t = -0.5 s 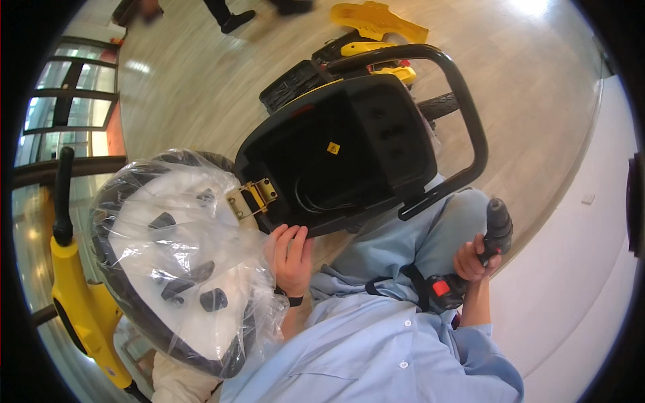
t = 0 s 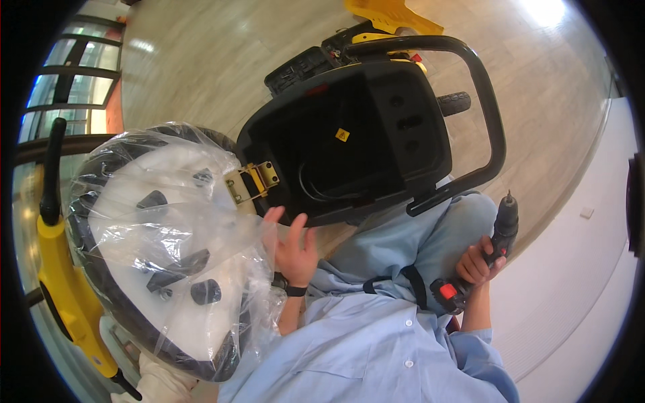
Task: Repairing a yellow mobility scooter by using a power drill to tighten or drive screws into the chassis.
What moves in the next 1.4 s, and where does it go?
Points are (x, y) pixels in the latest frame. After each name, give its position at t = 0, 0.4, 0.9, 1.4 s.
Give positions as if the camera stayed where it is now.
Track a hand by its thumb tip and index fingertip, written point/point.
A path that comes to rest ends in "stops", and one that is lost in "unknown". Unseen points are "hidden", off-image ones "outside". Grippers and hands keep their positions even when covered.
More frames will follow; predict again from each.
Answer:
left hand: (308, 229)/(298, 217) (275, 212)/(258, 195) stops

